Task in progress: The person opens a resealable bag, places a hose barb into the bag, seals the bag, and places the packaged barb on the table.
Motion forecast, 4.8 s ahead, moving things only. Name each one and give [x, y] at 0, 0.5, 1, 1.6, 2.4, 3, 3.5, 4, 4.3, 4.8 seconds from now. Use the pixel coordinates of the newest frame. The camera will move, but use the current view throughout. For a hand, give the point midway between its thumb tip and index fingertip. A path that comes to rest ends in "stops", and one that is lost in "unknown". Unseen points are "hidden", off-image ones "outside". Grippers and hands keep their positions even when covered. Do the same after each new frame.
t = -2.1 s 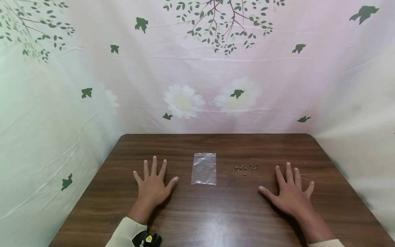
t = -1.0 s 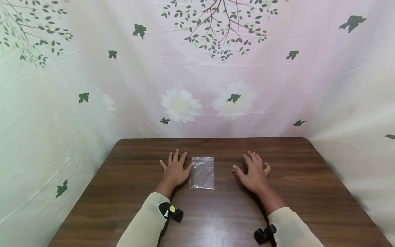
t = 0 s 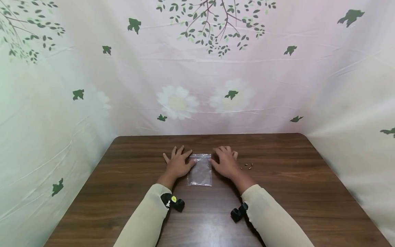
clear resealable plastic bag: [200, 169] [199, 170] [199, 170] [198, 174] [203, 175] [202, 178] [204, 167] [206, 168] [204, 162] [201, 162]
left hand: [196, 156] [196, 157] [197, 159] [197, 156] [205, 156] [203, 155] [206, 159] [210, 162] [211, 165] [212, 166]
right hand: [214, 155] [210, 158] [210, 160] [210, 161] [215, 162] [211, 172] stops

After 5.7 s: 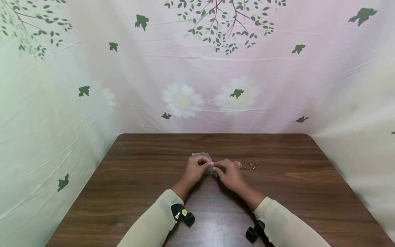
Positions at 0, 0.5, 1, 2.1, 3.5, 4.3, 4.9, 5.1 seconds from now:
right hand: [215, 169] [219, 169] [226, 165] [216, 169] [218, 167] [217, 165] [220, 160] [224, 160]

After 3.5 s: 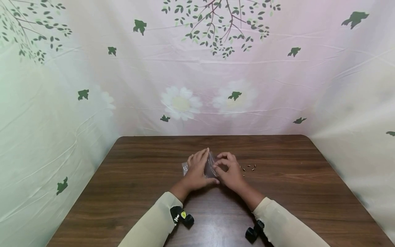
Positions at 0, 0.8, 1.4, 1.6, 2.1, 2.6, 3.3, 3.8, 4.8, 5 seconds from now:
small metal hose barb: hidden hidden hidden hidden hidden hidden [231, 165] [221, 162] hidden hidden
right hand: [217, 169] [215, 167] [218, 161] [223, 161] [234, 162] [236, 170] [235, 167] [224, 165] [231, 165] [234, 165]

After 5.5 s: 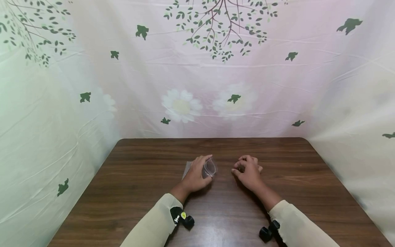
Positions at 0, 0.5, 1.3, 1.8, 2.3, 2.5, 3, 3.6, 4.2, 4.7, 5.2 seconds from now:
small metal hose barb: hidden [233, 171] [217, 165] hidden hidden hidden hidden hidden hidden hidden hidden
small metal hose barb: hidden hidden hidden hidden hidden hidden [239, 167] [238, 167] [221, 163] hidden hidden
right hand: [237, 171] [237, 172] [220, 167] [223, 166] [234, 166] [239, 167] [243, 169] [243, 169] [226, 166] [224, 167] [238, 167]

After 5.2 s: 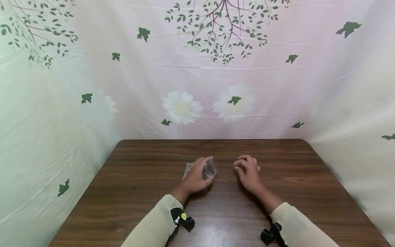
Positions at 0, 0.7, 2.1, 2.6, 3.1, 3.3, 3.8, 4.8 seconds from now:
small metal hose barb: hidden [236, 171] [216, 166] hidden hidden hidden hidden hidden
small metal hose barb: hidden hidden hidden hidden hidden [243, 179] [241, 178] [233, 169]
right hand: [238, 169] [241, 174] [220, 169] [234, 170] [244, 171] [246, 172] [245, 179] [237, 173]

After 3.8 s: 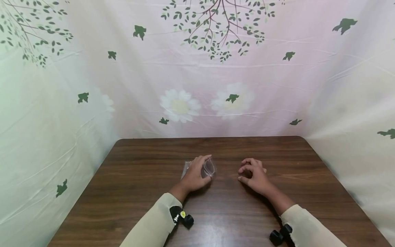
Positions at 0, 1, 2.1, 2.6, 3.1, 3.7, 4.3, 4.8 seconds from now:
small metal hose barb: [239, 176] [231, 168] hidden hidden hidden hidden hidden hidden
small metal hose barb: hidden hidden hidden hidden hidden [242, 171] [234, 167] [217, 166]
right hand: [243, 177] [235, 171] [225, 166] [245, 167] [245, 172] [246, 173] [238, 169] [221, 168]

